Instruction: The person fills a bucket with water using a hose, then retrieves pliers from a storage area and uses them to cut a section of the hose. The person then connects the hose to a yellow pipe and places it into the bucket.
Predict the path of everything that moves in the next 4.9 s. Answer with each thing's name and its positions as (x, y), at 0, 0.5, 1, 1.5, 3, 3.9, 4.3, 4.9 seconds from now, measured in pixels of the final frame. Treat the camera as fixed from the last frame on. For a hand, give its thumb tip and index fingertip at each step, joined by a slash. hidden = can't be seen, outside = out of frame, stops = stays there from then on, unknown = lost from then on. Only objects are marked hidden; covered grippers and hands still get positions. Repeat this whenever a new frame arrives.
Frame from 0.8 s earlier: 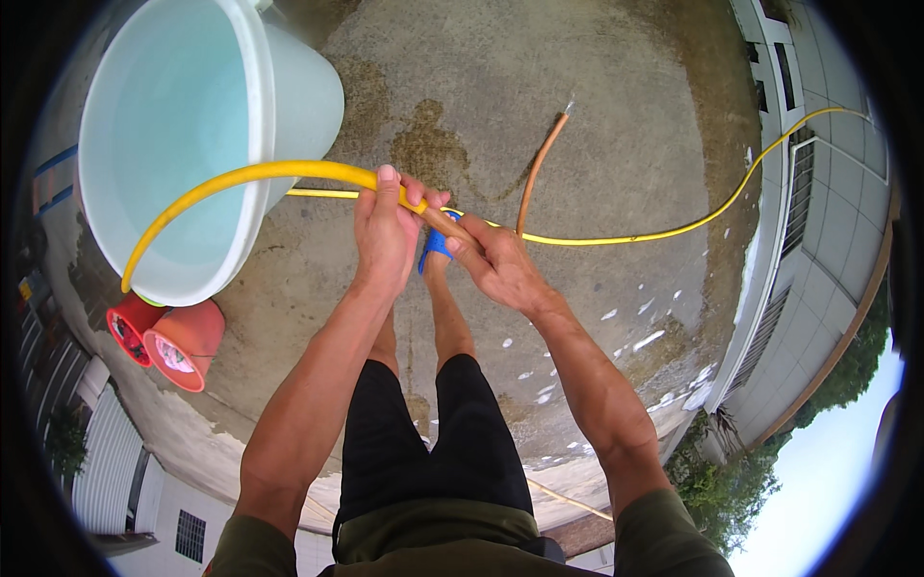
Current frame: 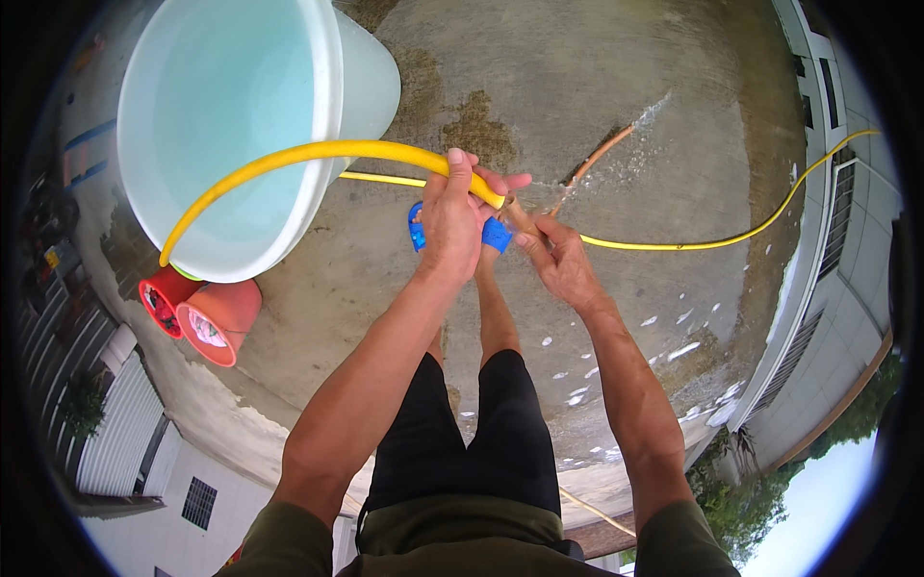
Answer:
long yellow hose: (325, 149) (326, 159) (329, 173) (335, 176) (322, 184) (318, 166) (319, 150) (316, 166)
short orange hose piece: (560, 199) (549, 206) (544, 188) (541, 194) (578, 199) (574, 206) (550, 182) (520, 207)
left hand: (453, 149)/(478, 160) (462, 163)/(489, 172) (467, 176)/(502, 187) (468, 176)/(501, 197) (474, 181)/(491, 190) (487, 159)/(484, 160) (488, 125)/(506, 138) (490, 171)/(496, 159)
right hand: (519, 237)/(522, 227) (536, 249)/(534, 235) (543, 260)/(538, 248) (542, 257)/(540, 244) (528, 249)/(527, 228) (507, 237)/(505, 220) (515, 172)/(514, 186) (486, 151)/(490, 164)

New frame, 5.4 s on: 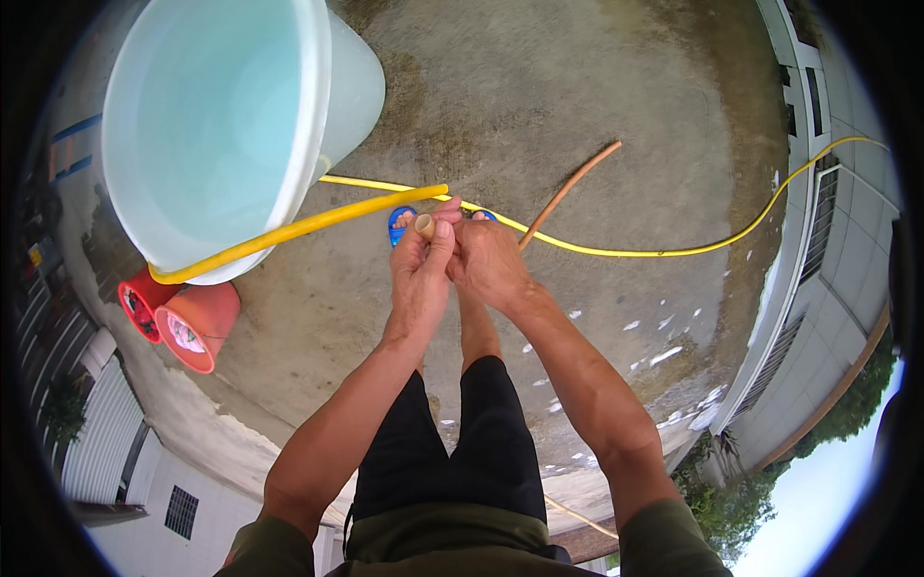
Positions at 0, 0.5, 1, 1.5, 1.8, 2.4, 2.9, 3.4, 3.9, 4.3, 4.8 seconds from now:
long yellow hose: (303, 226) (302, 267) (302, 267) (302, 267) (302, 267) (289, 211) (273, 326) (269, 325) (264, 328) (261, 321) (252, 323)
short orange hose piece: (531, 231) (440, 295) (356, 381) (305, 364) (295, 352) (287, 341) (306, 341) (314, 359) (312, 358) (307, 362) (303, 349)
left hand: (438, 219)/(452, 215) (197, 377)/(208, 376) (174, 453)/(180, 459) (346, 375)/(322, 362) (359, 344)/(343, 322) (321, 349)/(323, 345) (359, 369)/(351, 364) (363, 371)/(354, 366) (367, 380)/(361, 371) (364, 379)/(361, 379) (364, 377)/(357, 372)
right hand: (441, 253)/(445, 249) (459, 291)/(461, 286) (491, 238)/(503, 239) (384, 310)/(378, 305) (343, 337)/(331, 329) (318, 282)/(328, 275) (273, 339)/(291, 346) (271, 341)/(289, 345) (268, 346)/(286, 351) (268, 345)/(286, 351) (264, 357)/(276, 355)

